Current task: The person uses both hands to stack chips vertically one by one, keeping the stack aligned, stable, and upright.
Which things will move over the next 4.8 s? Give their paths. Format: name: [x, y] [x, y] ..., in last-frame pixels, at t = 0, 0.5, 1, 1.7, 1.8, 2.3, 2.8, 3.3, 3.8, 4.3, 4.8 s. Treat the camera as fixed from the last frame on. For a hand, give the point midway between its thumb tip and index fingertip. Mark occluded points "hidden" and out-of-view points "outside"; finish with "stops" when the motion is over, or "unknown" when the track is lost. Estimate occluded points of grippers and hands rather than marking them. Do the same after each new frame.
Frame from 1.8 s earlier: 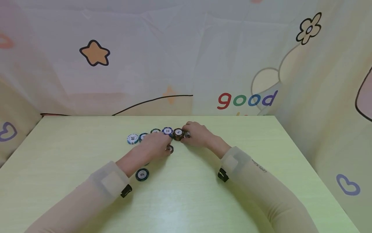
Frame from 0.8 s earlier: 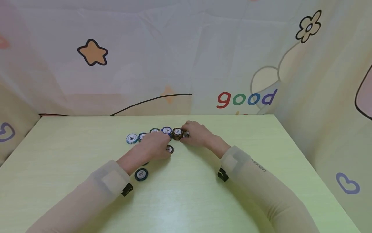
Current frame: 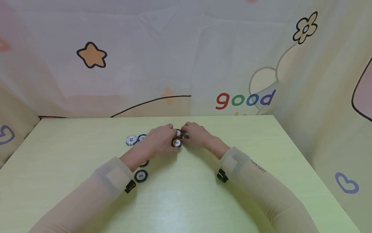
brown poker chip: [177, 142] [177, 138] [177, 135] [177, 133] [177, 133] [177, 132] [177, 132] [177, 132] hidden hidden hidden
left hand: [177, 143] [177, 138] [177, 137] [177, 135] [178, 134] [178, 134] [175, 132] [161, 142] [152, 152] stops
right hand: [183, 136] [184, 136] [182, 137] [182, 137] [183, 137] [183, 137] [182, 136] [180, 133] [169, 134] [164, 135] [162, 136]

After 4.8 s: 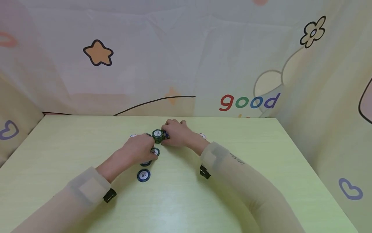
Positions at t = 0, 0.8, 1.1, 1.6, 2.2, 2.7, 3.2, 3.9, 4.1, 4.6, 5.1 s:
green poker chip: [155, 152] [155, 152] [155, 152] [154, 141] [156, 135] stops
left hand: [156, 153] [155, 152] [154, 153] [155, 142] [157, 136] [157, 134] [158, 135] [157, 136] [154, 140] [150, 160] [148, 173]
right hand: [165, 136] [165, 138] [164, 137] [164, 137] [165, 138] [164, 138] [164, 137] [165, 137] [164, 136] [159, 135] [154, 136]

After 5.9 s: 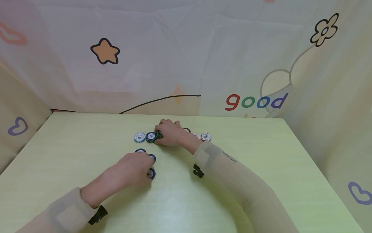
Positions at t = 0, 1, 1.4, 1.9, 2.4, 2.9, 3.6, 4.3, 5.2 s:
blue poker chip: [151, 173] [149, 143] [148, 138] [148, 136] [149, 136] [150, 135] stops
left hand: [152, 172] [152, 145] [150, 140] [151, 138] [151, 137] [153, 136] [154, 137] [153, 145] [155, 155]

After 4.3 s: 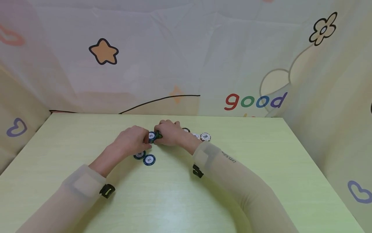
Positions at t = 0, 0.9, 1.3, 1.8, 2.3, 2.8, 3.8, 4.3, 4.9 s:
blue poker chip: [149, 160] [151, 156] [151, 155] [152, 153] [149, 141] [149, 138] [150, 136] stops
left hand: [152, 145] [154, 155] [154, 155] [153, 152] [152, 142] [151, 139] stops

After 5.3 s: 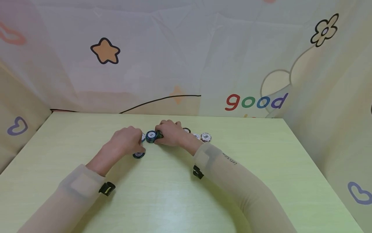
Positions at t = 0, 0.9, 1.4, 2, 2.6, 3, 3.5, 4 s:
blue poker chip: [139, 154] [142, 151] [144, 150] [148, 138] [149, 137] [150, 136] stops
left hand: [145, 147] [145, 150] [144, 149] [150, 140] [152, 138] stops

